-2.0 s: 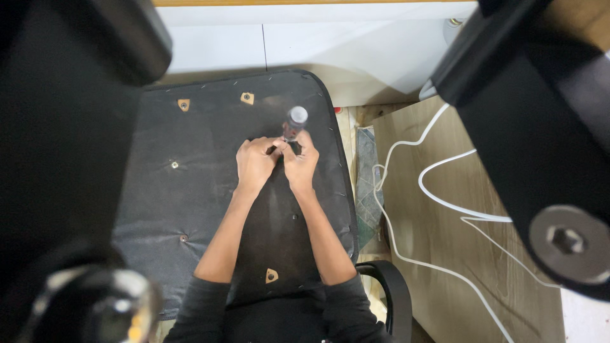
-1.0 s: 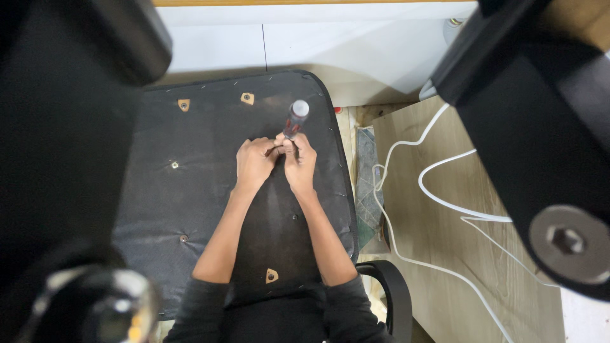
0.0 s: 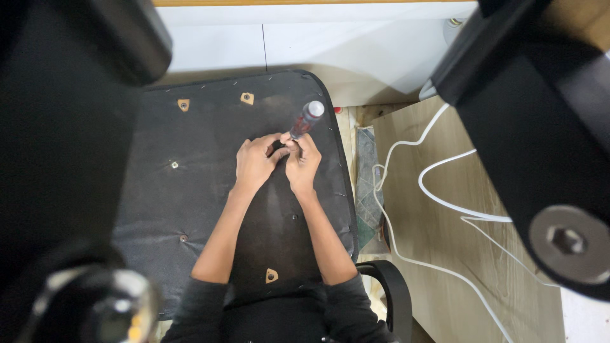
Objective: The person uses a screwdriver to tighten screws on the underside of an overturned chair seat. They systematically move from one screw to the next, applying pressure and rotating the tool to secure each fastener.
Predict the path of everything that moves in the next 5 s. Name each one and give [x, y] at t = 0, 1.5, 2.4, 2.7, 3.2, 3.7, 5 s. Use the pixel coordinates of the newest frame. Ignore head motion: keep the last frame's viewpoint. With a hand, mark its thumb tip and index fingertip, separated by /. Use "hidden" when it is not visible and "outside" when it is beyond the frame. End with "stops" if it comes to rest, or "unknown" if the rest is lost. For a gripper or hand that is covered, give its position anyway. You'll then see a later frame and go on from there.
red and black screwdriver: [301, 127] [292, 126] [289, 130] [300, 132] [287, 131] [294, 124] [294, 132]

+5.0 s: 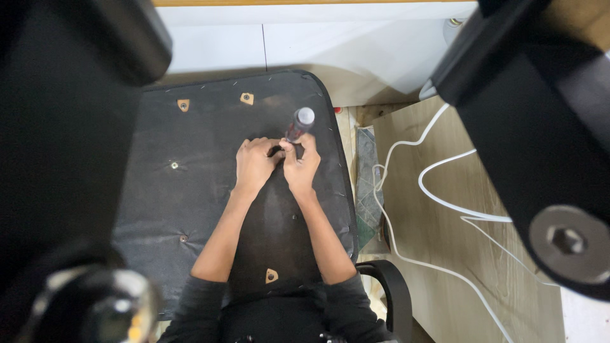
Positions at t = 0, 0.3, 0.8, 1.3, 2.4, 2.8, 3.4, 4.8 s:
red and black screwdriver: [295, 131] [303, 129] [291, 129] [279, 131] [284, 129] [284, 132] [297, 129] [302, 132]
right hand: [286, 139]/[289, 138] [291, 139]/[289, 138] [286, 139]/[288, 139] [281, 141]/[281, 135] [283, 141]/[283, 136] [282, 143]/[279, 137] [296, 147]/[287, 137] [295, 141]/[290, 136]

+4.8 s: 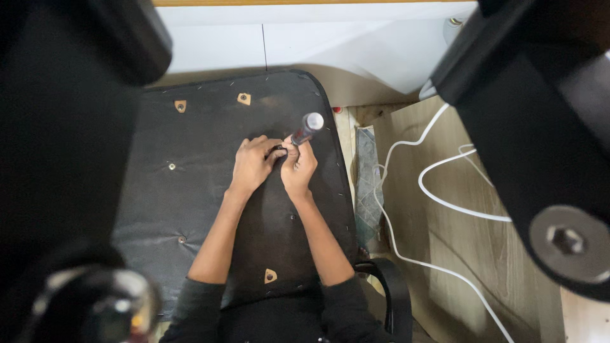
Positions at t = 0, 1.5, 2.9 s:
red and black screwdriver: [301, 135] [219, 172] [219, 172]
left hand: [283, 152]/[281, 142] [252, 130]/[264, 131] [264, 149]/[267, 145]
right hand: [294, 144]/[289, 140] [258, 155]/[267, 134] [286, 148]/[288, 137]

